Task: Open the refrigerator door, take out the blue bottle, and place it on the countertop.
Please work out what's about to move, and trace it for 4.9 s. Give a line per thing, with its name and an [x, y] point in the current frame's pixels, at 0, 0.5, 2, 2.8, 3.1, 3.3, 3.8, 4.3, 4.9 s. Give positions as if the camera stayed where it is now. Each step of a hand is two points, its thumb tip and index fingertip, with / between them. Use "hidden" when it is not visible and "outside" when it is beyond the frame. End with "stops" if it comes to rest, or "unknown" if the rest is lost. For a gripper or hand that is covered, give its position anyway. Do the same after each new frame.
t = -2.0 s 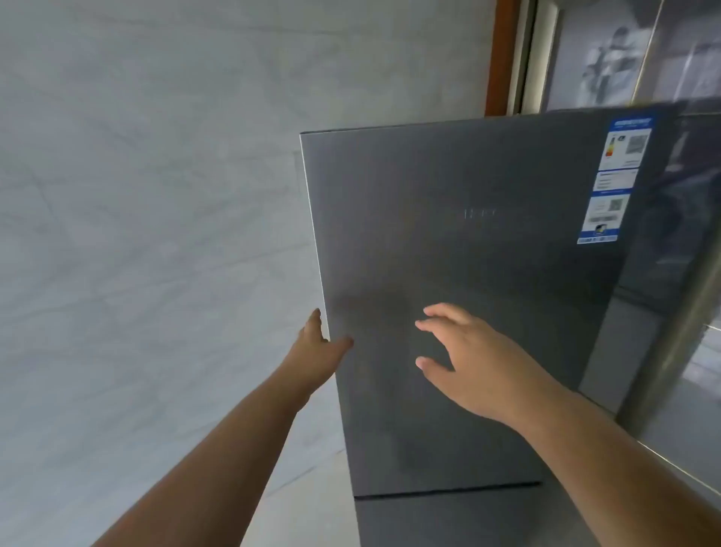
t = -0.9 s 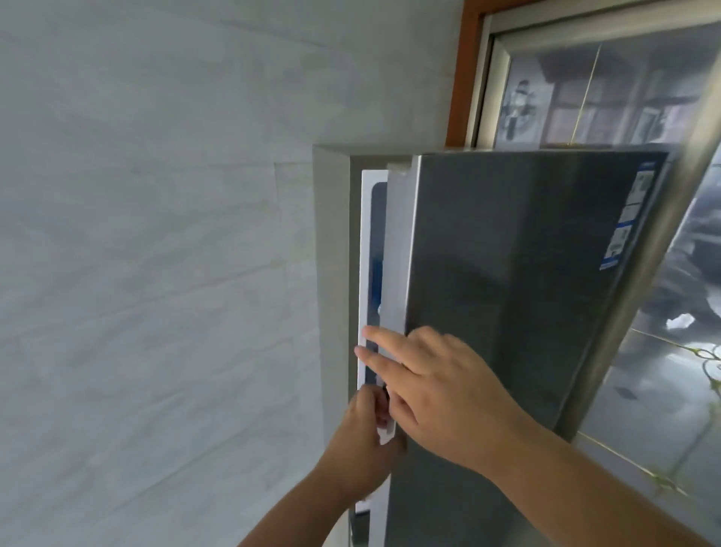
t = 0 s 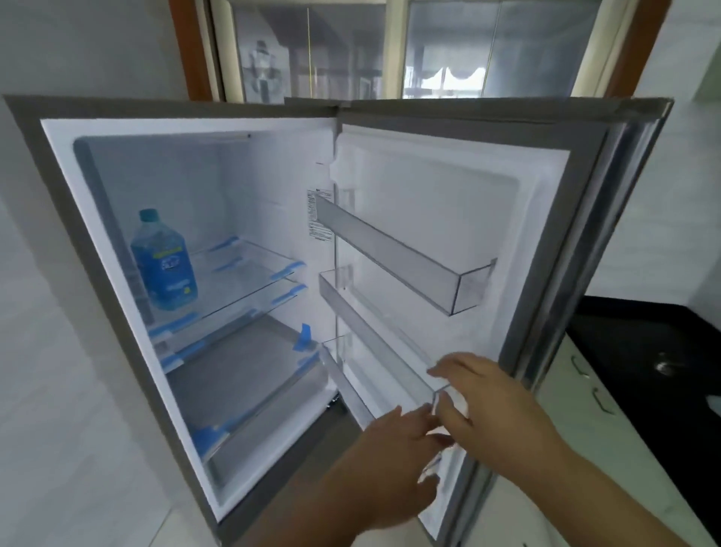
grey refrigerator door: [451, 282] [471, 266] [299, 178] stops
blue plastic bottle: [164, 264] [164, 264] [164, 264] [199, 272] [225, 281] [233, 275] [304, 307] [439, 334] outside
light blue bottle cap: [148, 215] [148, 215] [148, 215] [193, 231] [212, 238] [209, 227] [300, 255] [451, 271] outside
left hand: [439, 474]/[458, 433] [397, 405]/[407, 384] [228, 304]/[213, 284] [212, 279]/[182, 243] [237, 280]/[209, 254] [247, 263]/[218, 233] [301, 303]/[293, 266] [439, 332]/[444, 291] outside
right hand: [436, 394]/[430, 363] [525, 362]/[494, 332] [250, 276]/[248, 260] [190, 262]/[185, 235] [216, 252]/[211, 236] [255, 251]/[237, 267] [315, 293]/[290, 302] [468, 342]/[444, 339] outside

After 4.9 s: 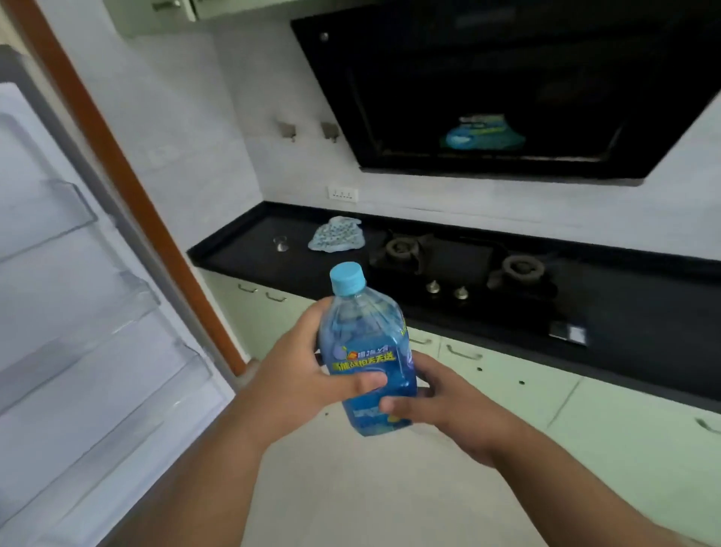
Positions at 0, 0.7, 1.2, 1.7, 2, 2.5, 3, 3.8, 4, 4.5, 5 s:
blue plastic bottle: [368, 359] outside outside outside outside outside outside outside outside outside outside
light blue bottle cap: [347, 279] outside outside outside outside outside outside outside outside outside outside
left hand: [381, 381]/[356, 309] outside outside outside outside outside outside outside outside outside outside
right hand: [377, 408]/[375, 362] [715, 430]/outside outside outside outside outside outside outside outside outside outside

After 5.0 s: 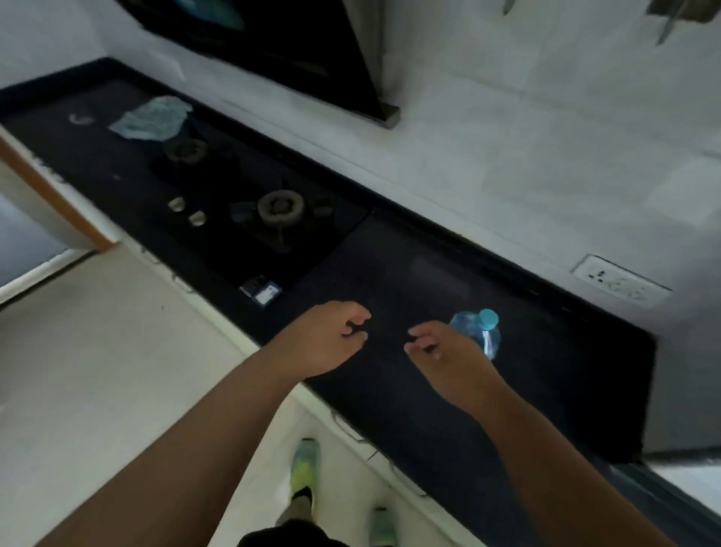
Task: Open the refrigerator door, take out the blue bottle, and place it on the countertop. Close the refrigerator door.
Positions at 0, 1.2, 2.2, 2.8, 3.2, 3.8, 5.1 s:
grey refrigerator door: [25, 248] [25, 248] [25, 248] outside outside outside hidden
left hand: [366, 334]/[370, 312] outside outside outside outside outside unknown
right hand: [410, 344]/[409, 336] outside outside outside outside outside unknown

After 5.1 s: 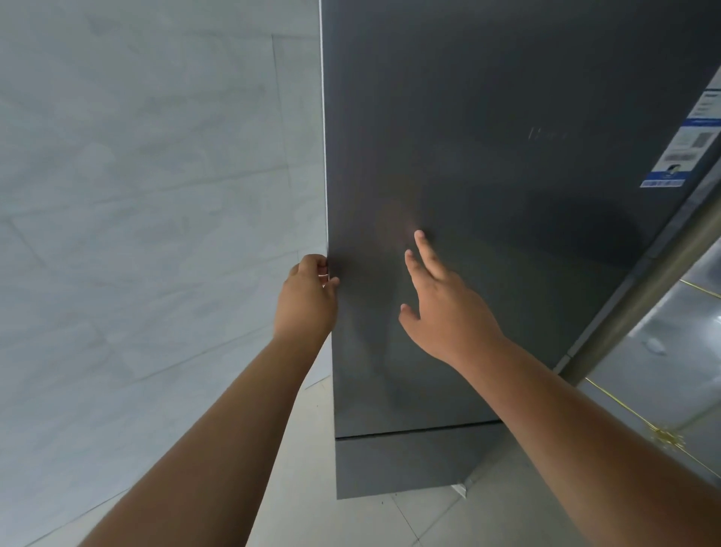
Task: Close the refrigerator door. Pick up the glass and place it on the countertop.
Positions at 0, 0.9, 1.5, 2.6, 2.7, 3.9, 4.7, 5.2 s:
left hand: [330, 279]/[325, 265] [358, 297]/[328, 246] [437, 344]/[435, 291] outside outside outside outside outside
right hand: [404, 301]/[411, 245] [424, 321]/[434, 274] [463, 320]/[473, 275] outside outside outside outside outside

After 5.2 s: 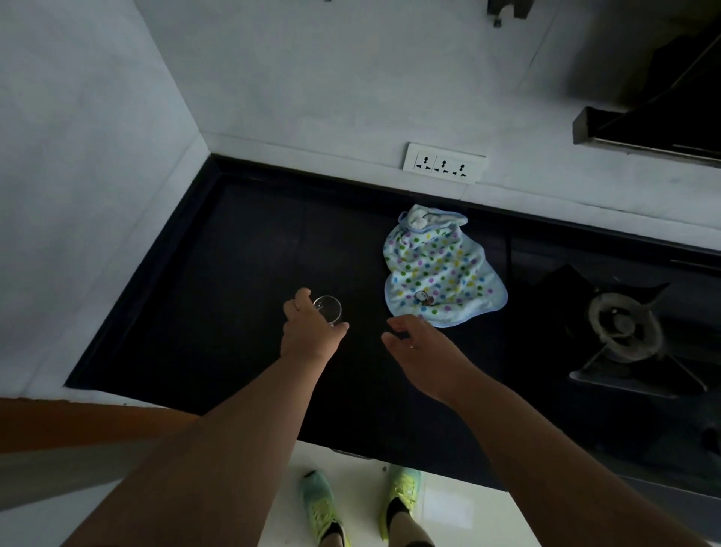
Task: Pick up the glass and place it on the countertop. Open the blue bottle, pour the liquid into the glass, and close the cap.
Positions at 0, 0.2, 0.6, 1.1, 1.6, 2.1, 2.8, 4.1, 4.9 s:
small clear glass with handle: [327, 310] [331, 312] [387, 310] [481, 337] outside hidden hidden outside outside
left hand: [345, 326]/[309, 294] [341, 327]/[321, 303] [389, 337]/[391, 286] [450, 346]/[460, 306] outside outside unknown
right hand: [383, 333]/[388, 316] [382, 335]/[387, 317] [407, 342]/[404, 295] [451, 372]/[464, 332] outside outside unknown

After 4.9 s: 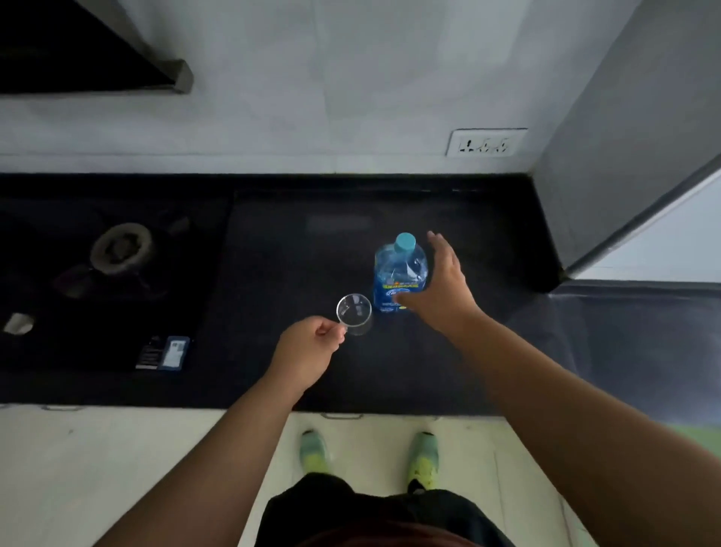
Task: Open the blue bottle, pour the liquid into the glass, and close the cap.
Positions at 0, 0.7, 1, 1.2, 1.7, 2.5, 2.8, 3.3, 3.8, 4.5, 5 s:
blue plastic bottle: [400, 275] [435, 271] [437, 274] [438, 276] [453, 277] [442, 244] [414, 229] [379, 254] [374, 230] [365, 243] [359, 229]
small clear glass with handle: [355, 314] [374, 296] [384, 299] [384, 303] [387, 298] stops
light blue bottle cap: [406, 242] [452, 234] [455, 240] [455, 242] [452, 222] [507, 156] [494, 174] [488, 151] [473, 127] [463, 158] [432, 162]
left hand: [343, 324]/[345, 335] [361, 307]/[365, 314] [370, 306]/[372, 312] [372, 311]/[371, 317] [449, 235]/[459, 204] [458, 284]/[453, 183] [430, 269]/[399, 180] [396, 280]/[403, 192] [396, 255]/[393, 163] [379, 274]/[386, 188] [373, 261]/[354, 167]
right hand: [396, 298]/[432, 237] [435, 271]/[463, 237] [435, 285]/[466, 247] [437, 292]/[467, 252] [443, 288]/[470, 236] [462, 264]/[468, 195] [481, 155]/[506, 207] [456, 126]/[483, 175] [451, 104]/[473, 156] [431, 147]/[465, 187] [415, 175]/[421, 168]

